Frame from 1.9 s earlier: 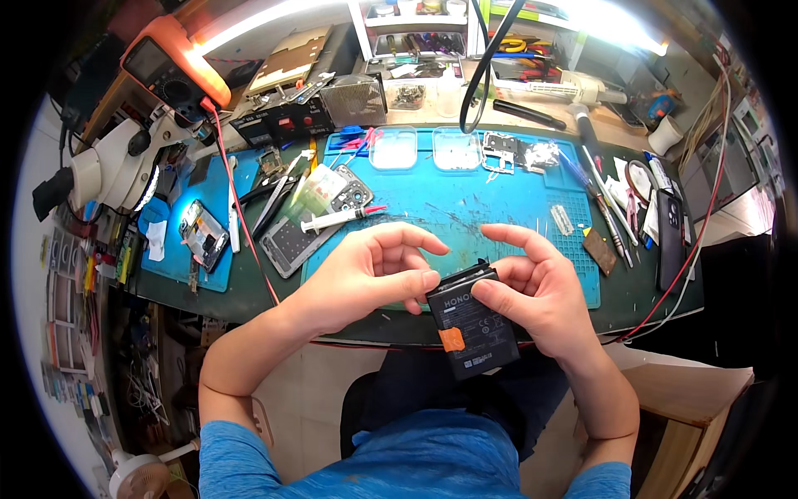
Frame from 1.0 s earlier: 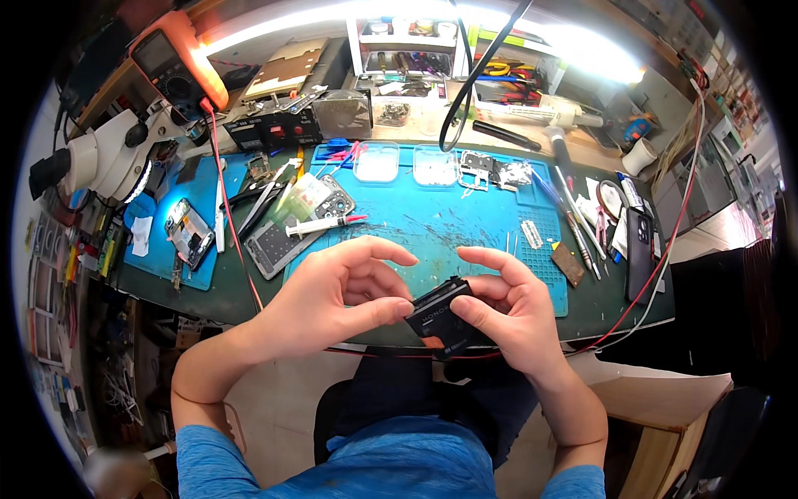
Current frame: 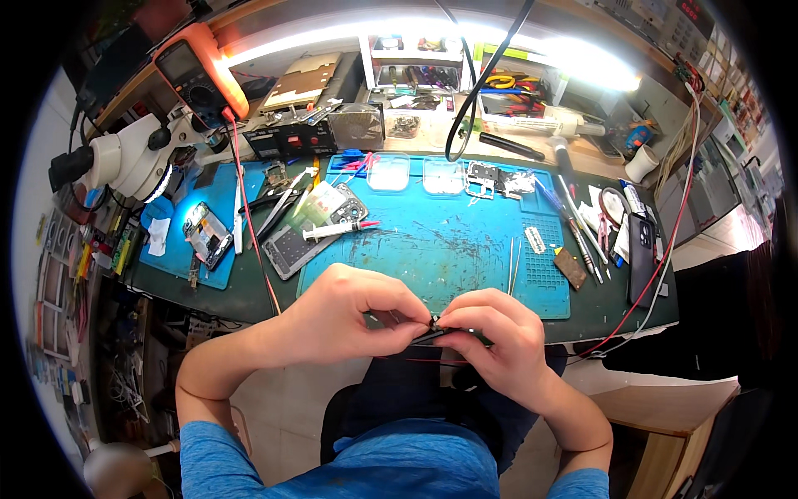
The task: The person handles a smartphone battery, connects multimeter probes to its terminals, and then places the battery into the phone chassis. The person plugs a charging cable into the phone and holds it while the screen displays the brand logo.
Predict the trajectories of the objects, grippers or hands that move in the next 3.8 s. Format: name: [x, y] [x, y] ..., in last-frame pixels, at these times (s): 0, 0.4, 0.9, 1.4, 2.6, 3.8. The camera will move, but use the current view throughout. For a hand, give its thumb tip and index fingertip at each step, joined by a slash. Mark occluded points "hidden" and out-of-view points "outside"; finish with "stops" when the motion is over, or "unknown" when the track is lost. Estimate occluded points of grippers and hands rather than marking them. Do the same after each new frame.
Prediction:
black smartphone battery: [446, 333] [474, 313] [474, 314] [472, 319] [469, 308] [474, 307]
left hand: [410, 332]/[418, 326] [412, 356]/[423, 354] [413, 356]/[427, 346] [406, 361]/[427, 359] [414, 354]/[439, 331] [422, 325]/[414, 290]
right hand: [439, 344]/[448, 322] [458, 361]/[454, 359] [462, 359]/[459, 358] [463, 374]/[460, 363] [460, 357]/[458, 349] [460, 358]/[457, 347]

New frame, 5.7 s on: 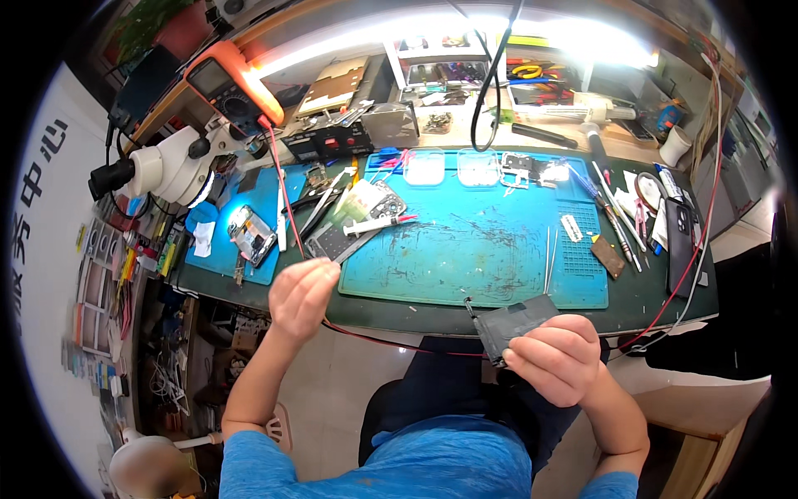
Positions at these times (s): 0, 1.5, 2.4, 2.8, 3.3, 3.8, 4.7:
black smartphone battery: [514, 326] [501, 326] [511, 314] [509, 315] [498, 303] [499, 303] [495, 293]
strip of black tape: [327, 259] [337, 291] stops
left hand: [329, 268]/[332, 259] [442, 311]/[457, 307] [452, 315]/[469, 295] [450, 324]/[477, 301] [441, 295]/[457, 255] [448, 300]/[455, 243] [457, 280]/[456, 236]
right hand: [514, 359]/[509, 355] [501, 334]/[494, 327] [512, 307]/[506, 288] [509, 306]/[502, 288] [497, 308]/[504, 275] [499, 304]/[505, 276] [496, 296]/[504, 265]

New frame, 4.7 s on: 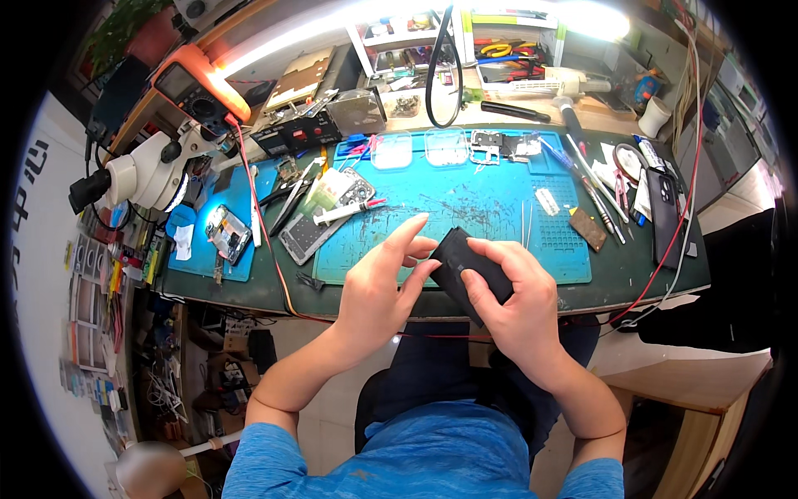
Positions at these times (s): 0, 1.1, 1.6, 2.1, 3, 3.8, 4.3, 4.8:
black smartphone battery: [469, 273] [459, 275] [456, 273] [456, 274] [457, 288] [460, 280] [477, 290] [470, 294]
left hand: [429, 263]/[423, 217] [426, 254]/[427, 208] [423, 249]/[412, 202] [429, 247]/[429, 205] [434, 253]/[430, 208] [431, 245]/[415, 198] [445, 270]/[440, 252] [433, 264]/[436, 246]
right hand: [470, 276]/[475, 243] [460, 278]/[465, 245] [459, 278]/[464, 246] [454, 281]/[460, 246] [456, 290]/[465, 243] [460, 280]/[462, 247] [479, 277]/[471, 253] [476, 278]/[470, 256]

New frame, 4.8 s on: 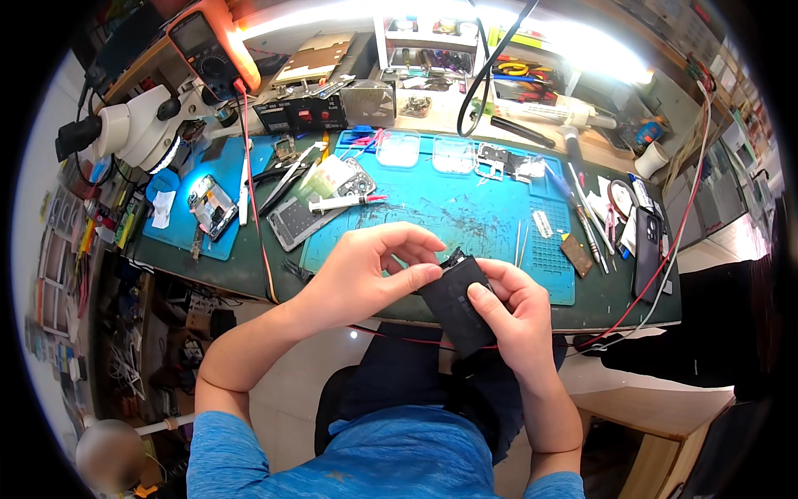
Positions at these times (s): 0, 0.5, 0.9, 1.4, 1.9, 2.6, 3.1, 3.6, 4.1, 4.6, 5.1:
black smartphone battery: [463, 303] [456, 303] [470, 305] [472, 308] [465, 305] [473, 307] [474, 301] [474, 316] [474, 314] [477, 322] [472, 346]
left hand: [432, 269]/[436, 252] [427, 274]/[435, 242] [437, 296]/[444, 259] [427, 279]/[432, 278] [438, 285]/[431, 274] [439, 292]/[438, 289] [435, 296]/[430, 292] [434, 309]/[429, 311] [432, 308]/[432, 308] [437, 310]/[436, 311] [438, 343]/[439, 339]
right hand: [471, 289]/[466, 266] [466, 293]/[461, 267] [471, 303]/[467, 274] [480, 304]/[474, 279] [470, 299]/[468, 267] [479, 301]/[470, 273] [481, 295]/[473, 268] [479, 306]/[467, 280] [482, 304]/[471, 278] [488, 305]/[471, 280] [462, 343]/[458, 330]

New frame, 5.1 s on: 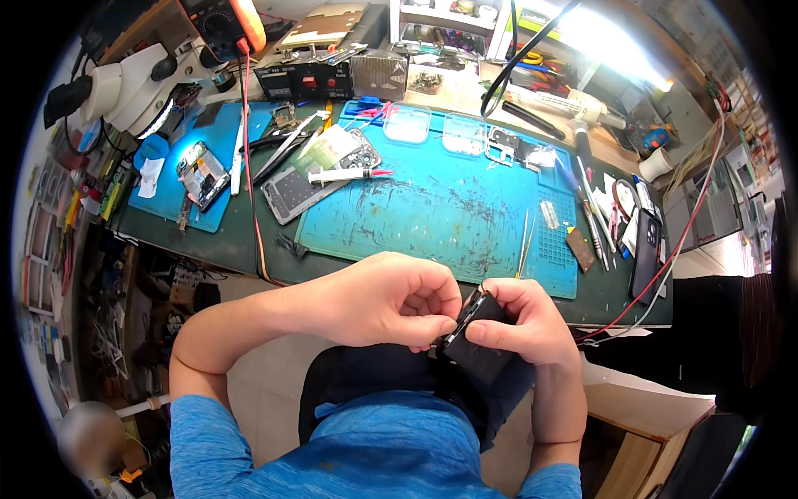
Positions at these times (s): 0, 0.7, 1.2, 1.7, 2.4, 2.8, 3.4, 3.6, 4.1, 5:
black smartphone battery: [479, 336] [482, 322] [473, 323] [468, 324] [469, 314] [481, 315] [498, 302] [493, 307] [476, 327] [442, 281]
left hand: [444, 331]/[445, 327] [453, 338]/[455, 334] [449, 320]/[448, 294] [447, 312]/[448, 301] [454, 303]/[458, 291] [439, 314]/[449, 299] [443, 292]/[459, 278] [446, 304]/[454, 287] [440, 303]/[447, 304] [426, 237]/[428, 241]
right hand: [469, 332]/[464, 318] [472, 335]/[466, 316] [455, 324]/[459, 309] [447, 333]/[459, 308] [454, 329]/[467, 307] [456, 324]/[478, 305] [478, 328]/[471, 316] [476, 326]/[475, 320] [455, 345]/[481, 281] [439, 268]/[434, 259]

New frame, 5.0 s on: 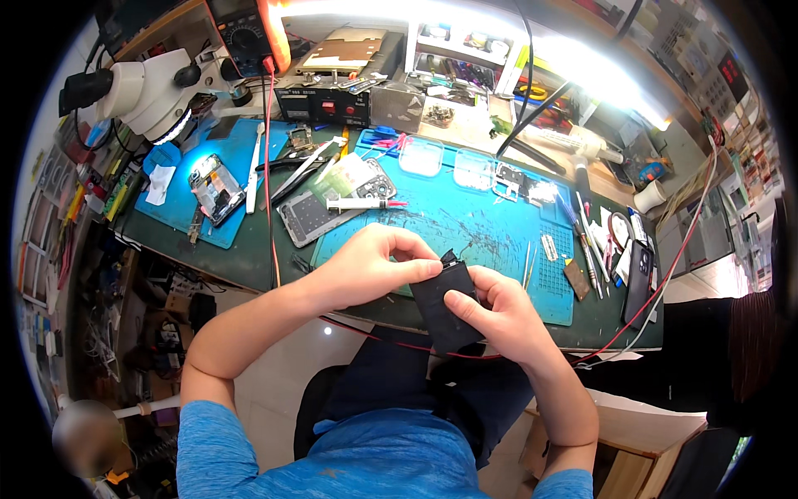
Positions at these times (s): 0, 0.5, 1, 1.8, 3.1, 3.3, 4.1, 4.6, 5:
black smartphone battery: [449, 308] [464, 266] stops
red multimeter probe with lead: [418, 349] [418, 349] [449, 376] [500, 398] [497, 394] [498, 392] [459, 459] [516, 286] [480, 282]
black multimeter probe with lead: hidden hidden [358, 362] [333, 355] [341, 367] [336, 364] [331, 373] [447, 457] [457, 294]
left hand: [438, 267]/[437, 270] [244, 301]/[237, 289] [352, 363]/[357, 350] [421, 401]/[429, 405] [399, 397]/[410, 393] [399, 393]/[410, 389] [416, 462]/[443, 453] [413, 407]/[420, 403] [399, 389]/[420, 381]
right hand: [448, 296]/[442, 287] [491, 271]/[506, 269] [367, 390]/[373, 351] [536, 385]/[541, 383] [539, 390]/[533, 372] [537, 391]/[532, 378] [467, 413]/[484, 404] [486, 323]/[494, 298] [469, 331]/[466, 307]

